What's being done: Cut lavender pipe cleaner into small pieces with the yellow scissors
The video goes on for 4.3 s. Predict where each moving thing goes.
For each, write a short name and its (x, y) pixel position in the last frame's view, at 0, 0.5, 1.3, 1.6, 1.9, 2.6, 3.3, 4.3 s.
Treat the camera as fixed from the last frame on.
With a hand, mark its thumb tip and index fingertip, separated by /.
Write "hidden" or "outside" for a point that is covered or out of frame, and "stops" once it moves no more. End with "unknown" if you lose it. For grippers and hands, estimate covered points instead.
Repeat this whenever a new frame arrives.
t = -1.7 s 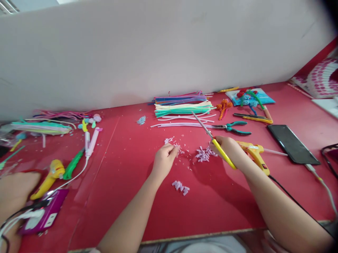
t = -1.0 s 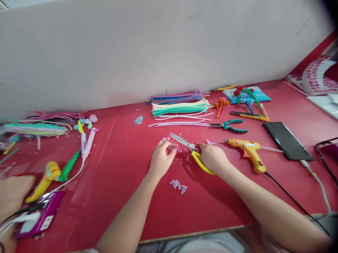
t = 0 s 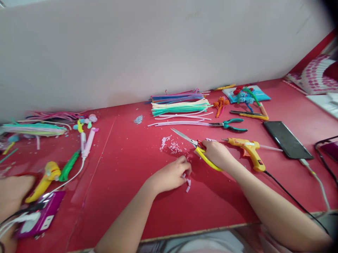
yellow-handled scissors: (196, 147) (197, 146) (197, 147) (194, 149) (194, 152) (196, 151) (194, 149) (189, 154)
short lavender pipe cleaner piece: hidden hidden (189, 173) (189, 162) (190, 155) (189, 156) (174, 145) (167, 142)
left hand: (185, 179)/(190, 177) (188, 182)/(195, 171) (193, 176)/(195, 179) (190, 164)/(190, 164) (188, 157)/(186, 156) (188, 158)/(189, 158) (174, 146)/(173, 147) (168, 144)/(168, 145)
right hand: (198, 150)/(204, 151) (199, 150)/(205, 151) (200, 150)/(204, 151) (197, 153)/(201, 154) (194, 160)/(194, 162) (193, 158)/(196, 159) (191, 156)/(199, 154) (188, 160)/(197, 158)

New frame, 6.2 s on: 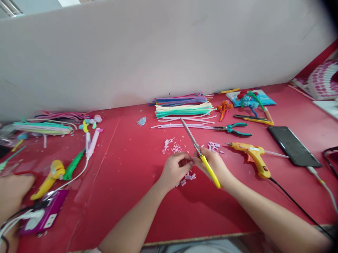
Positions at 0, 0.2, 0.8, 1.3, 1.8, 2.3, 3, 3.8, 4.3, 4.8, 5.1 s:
yellow-handled scissors: (201, 154) (200, 154) (192, 157) (191, 158) (191, 158) (192, 156) (205, 148) (193, 155) stops
short lavender pipe cleaner piece: (192, 160) (191, 160) (171, 144) (170, 145) (170, 145) (170, 143) (192, 161) (171, 143) stops
left hand: (192, 163)/(193, 164) (192, 164)/(193, 164) (173, 148)/(173, 148) (172, 148)/(172, 148) (171, 147)/(172, 147) (171, 147)/(172, 147) (192, 161)/(194, 165) (172, 147)/(173, 146) stops
right hand: (196, 161)/(198, 162) (195, 161)/(197, 162) (191, 162)/(200, 161) (190, 164)/(198, 161) (190, 163)/(199, 162) (192, 162)/(202, 163) (197, 158)/(197, 162) (192, 162)/(201, 159) stops

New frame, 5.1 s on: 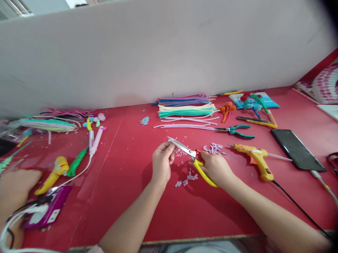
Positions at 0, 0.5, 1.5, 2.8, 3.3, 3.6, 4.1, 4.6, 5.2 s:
yellow-handled scissors: (194, 156) (201, 153) (212, 147) (209, 145) (204, 153) (202, 156) (206, 151) (204, 154) (201, 161)
short lavender pipe cleaner piece: (173, 143) (180, 145) (194, 159) hidden hidden hidden hidden hidden hidden
short lavender pipe cleaner piece: hidden hidden hidden (193, 175) (194, 164) (195, 162) (197, 163) (187, 152) (179, 147)
left hand: (174, 146)/(175, 146) (180, 148)/(181, 149) (192, 158)/(194, 163) (190, 175)/(194, 178) (193, 166)/(194, 164) (194, 163)/(192, 160) (197, 166)/(196, 165) (186, 153)/(187, 154) (178, 148)/(178, 151)
right hand: (193, 163)/(204, 163) (198, 157)/(205, 160) (202, 154)/(203, 159) (210, 148)/(213, 150) (203, 161)/(203, 163) (200, 166)/(199, 169) (203, 161)/(204, 163) (198, 164)/(205, 166) (198, 171)/(208, 173)

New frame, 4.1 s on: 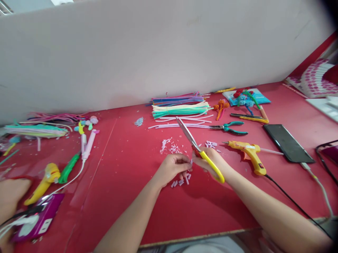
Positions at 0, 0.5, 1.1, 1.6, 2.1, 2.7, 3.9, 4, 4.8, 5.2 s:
yellow-handled scissors: (200, 150) (198, 153) (195, 160) (195, 160) (195, 161) (198, 151) (190, 156) stops
short lavender pipe cleaner piece: (191, 162) (181, 152) (173, 147) (172, 148) (172, 148) (188, 157) (168, 145) stops
left hand: (191, 165)/(191, 165) (180, 153)/(181, 154) (172, 149)/(172, 151) (172, 150)/(172, 152) (172, 150)/(172, 152) (187, 159)/(187, 159) (170, 148)/(170, 149) stops
right hand: (198, 161)/(198, 162) (192, 164)/(200, 165) (193, 171)/(203, 172) (193, 171)/(203, 172) (191, 169)/(203, 172) (193, 159)/(195, 161) (190, 162)/(199, 159) stops

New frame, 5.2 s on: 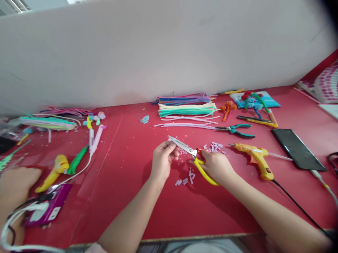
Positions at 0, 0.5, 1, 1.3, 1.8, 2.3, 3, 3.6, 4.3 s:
yellow-handled scissors: (195, 156) (200, 151) (206, 150) (202, 154) (195, 154) (194, 156) (191, 158) (192, 158) (206, 148)
short lavender pipe cleaner piece: (174, 143) (182, 145) (196, 159) (194, 159) (176, 142) (174, 142) (171, 143) (172, 143) (190, 149)
left hand: (175, 145)/(175, 146) (183, 147)/(183, 149) (195, 160)/(197, 163) (196, 163)/(196, 163) (176, 145)/(178, 145) (176, 145)/(178, 147) (173, 148)/(174, 148) (173, 146)/(175, 149) (190, 152)/(191, 156)
right hand: (195, 161)/(205, 161) (198, 156)/(204, 157) (201, 159)/(201, 162) (199, 160)/(200, 161) (193, 162)/(203, 160) (191, 162)/(202, 161) (191, 164)/(199, 163) (193, 165)/(200, 164) (199, 154)/(200, 157)

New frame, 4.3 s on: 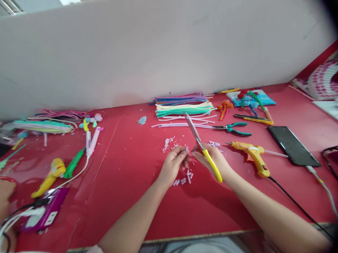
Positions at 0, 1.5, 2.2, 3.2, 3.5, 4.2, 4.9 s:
yellow-handled scissors: (203, 148) (191, 158) (192, 157) (205, 146) (200, 151) (200, 150) (191, 158)
short lavender pipe cleaner piece: (187, 149) (170, 144) (170, 143) (193, 158) (193, 158) (189, 154) (168, 145)
left hand: (186, 152)/(188, 155) (171, 146)/(173, 147) (171, 146)/(173, 146) (194, 160)/(193, 164) (194, 162)/(193, 162) (190, 158)/(191, 159) (171, 146)/(172, 148)
right hand: (195, 154)/(197, 156) (189, 162)/(198, 162) (190, 162)/(200, 164) (198, 156)/(200, 163) (198, 158)/(199, 160) (196, 157)/(199, 159) (190, 163)/(199, 162)

